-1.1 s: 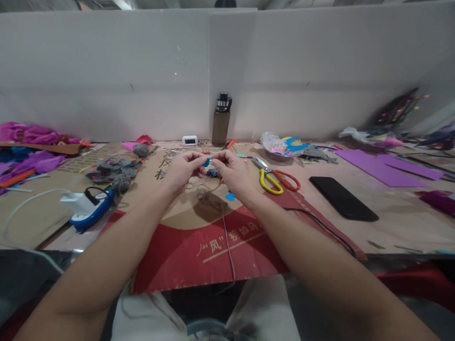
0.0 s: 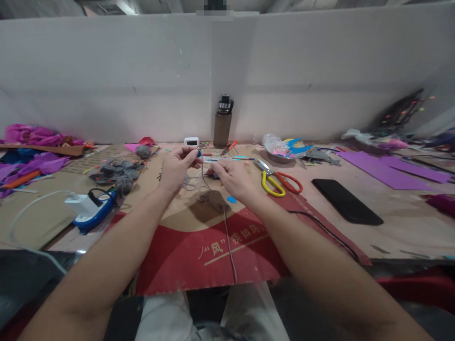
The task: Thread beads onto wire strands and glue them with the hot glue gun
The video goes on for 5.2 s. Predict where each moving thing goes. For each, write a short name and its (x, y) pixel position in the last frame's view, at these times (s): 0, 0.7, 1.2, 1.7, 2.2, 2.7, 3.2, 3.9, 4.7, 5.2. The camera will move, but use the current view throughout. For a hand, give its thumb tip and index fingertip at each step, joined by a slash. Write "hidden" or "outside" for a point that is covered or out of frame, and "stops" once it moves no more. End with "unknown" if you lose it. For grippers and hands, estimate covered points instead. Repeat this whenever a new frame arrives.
small blue craft piece: (199, 152) (190, 148) (185, 144) (186, 147) stops
blue hot glue gun: (213, 175) (224, 171) (231, 147) (219, 146) (214, 151) (213, 151) (214, 151) stops
gray yarn strand: (210, 194) (204, 195) (202, 192) (201, 194) stops
left hand: (199, 151)/(198, 152) (189, 145)/(187, 145) (183, 144)/(181, 143) (185, 143)/(184, 146) stops
right hand: (213, 163)/(211, 176) (227, 181)/(232, 180) (225, 159)/(226, 150) (218, 161)/(217, 157) (214, 165)/(215, 160) stops

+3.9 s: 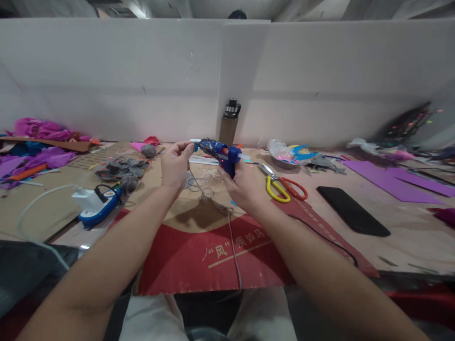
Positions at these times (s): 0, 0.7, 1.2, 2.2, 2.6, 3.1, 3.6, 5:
small blue craft piece: (196, 147) (196, 148) (196, 147) (208, 150) (213, 156) (214, 157) (214, 157) (218, 164)
blue hot glue gun: (223, 152) (223, 153) (226, 152) (224, 168) (223, 174) stops
gray yarn strand: (204, 196) (204, 196) (204, 196) (213, 196) (216, 197) stops
left hand: (193, 144)/(194, 144) (194, 145)/(194, 145) (194, 144)/(194, 144) (207, 152)/(207, 148) (212, 154)/(214, 154) (213, 155)/(214, 155) (214, 155)/(215, 155) (219, 157)/(218, 163)

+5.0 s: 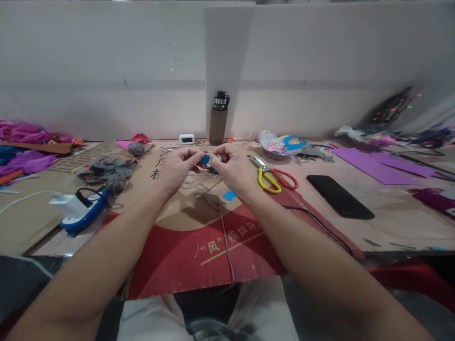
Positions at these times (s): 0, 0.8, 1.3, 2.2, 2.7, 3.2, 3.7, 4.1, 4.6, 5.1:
small blue craft piece: (205, 160) (205, 166) (202, 164) (140, 138) (161, 140) (173, 147) (177, 148) (183, 152) (180, 149) (181, 146)
blue hot glue gun: (212, 170) (212, 170) (212, 170) (212, 170) (212, 170) (212, 170) (224, 173) (224, 171) (224, 147) (210, 148)
gray yarn strand: (207, 194) (206, 194) (205, 195) (212, 185) (162, 182) (198, 208) stops
left hand: (205, 153)/(206, 159) (204, 166)/(209, 165) (200, 162)/(202, 165) (138, 137)/(137, 137) (158, 138)/(157, 138) (172, 145)/(171, 147) (176, 146)/(175, 148) (180, 149)/(181, 151) (177, 147)/(177, 149) (179, 145)/(179, 147)
right hand: (211, 155)/(213, 159) (210, 165)/(210, 166) (208, 164)/(206, 158) (201, 162)/(197, 168) (182, 211)/(155, 180) unknown

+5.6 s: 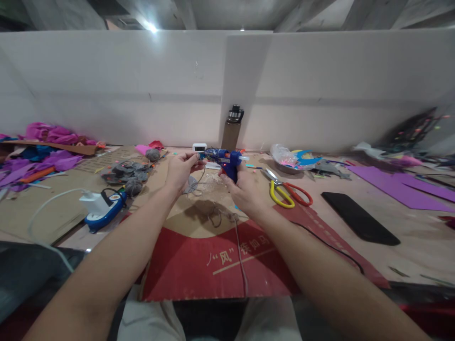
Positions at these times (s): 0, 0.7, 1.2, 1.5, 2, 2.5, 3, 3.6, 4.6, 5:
blue hot glue gun: (227, 158) (227, 158) (227, 159) (227, 159) (228, 159) (227, 159) (227, 159) (227, 159) (236, 157) (235, 177)
right hand: (224, 174)/(224, 167) (224, 173)/(225, 168) (224, 174)/(225, 167) (224, 174)/(226, 166) (224, 174)/(226, 168) (224, 174)/(225, 167) (224, 175)/(225, 170) (224, 175)/(224, 168) (231, 172)/(230, 166) (238, 179)/(243, 180)

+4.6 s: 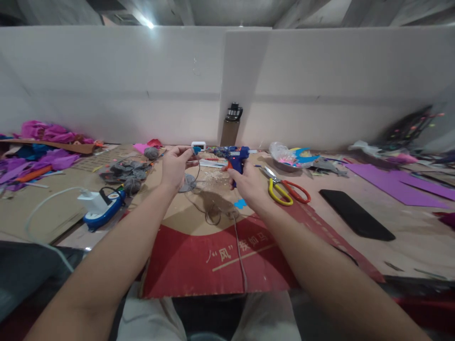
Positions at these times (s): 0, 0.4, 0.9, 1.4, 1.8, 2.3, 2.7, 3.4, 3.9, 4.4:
small blue craft piece: (197, 150) (203, 154) (215, 163) (219, 163) stops
blue hot glue gun: (235, 155) (234, 175) (231, 176) (226, 176) stops
gray yarn strand: (212, 214) (213, 213) (216, 199) (223, 201) (228, 203) stops
left hand: (194, 150)/(193, 150) (198, 155)/(199, 155) (211, 163)/(214, 163) (219, 160)/(219, 161) (218, 160)/(219, 161) stops
right hand: (230, 170)/(229, 165) (237, 178)/(242, 178) (216, 164)/(221, 164) (225, 163)/(225, 164) stops

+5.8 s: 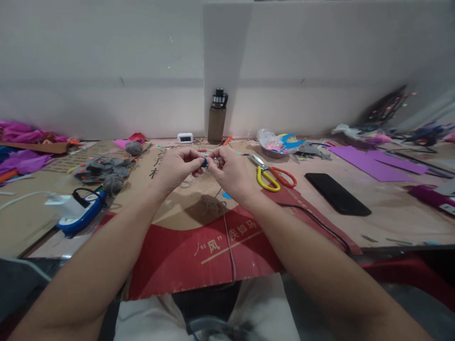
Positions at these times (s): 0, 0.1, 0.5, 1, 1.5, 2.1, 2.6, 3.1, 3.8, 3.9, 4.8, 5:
small blue craft piece: (205, 163) (203, 162) (202, 159) (206, 161) (206, 161) (208, 163) (207, 165) (206, 166) (175, 143) (170, 141) (176, 141) (177, 143)
blue hot glue gun: (210, 168) (210, 168) (210, 168) (210, 168) (210, 168) (210, 168) (210, 168) (210, 168) (210, 168) (210, 168) (222, 145) (225, 141)
gray yarn strand: (215, 199) (215, 199) (215, 199) (215, 199) (217, 199) (216, 200) (216, 200) (216, 200) (176, 178) (173, 175) (193, 207) (193, 207)
left hand: (206, 161)/(207, 163) (205, 159)/(205, 162) (202, 155)/(202, 158) (205, 157)/(205, 160) (191, 145)/(189, 157) (206, 160)/(208, 161) (206, 159)/(205, 164) (207, 161)/(207, 166) (175, 140)/(173, 142) (168, 137)/(166, 140) (173, 140)/(173, 142) (176, 141)/(176, 143)
right hand: (209, 159)/(211, 161) (208, 159)/(209, 159) (208, 158)/(210, 156) (211, 157)/(212, 162) (213, 156)/(214, 162) (212, 157)/(214, 163) (211, 160)/(213, 165) (211, 160)/(213, 165) (190, 183)/(183, 187) (186, 191)/(179, 196) unknown

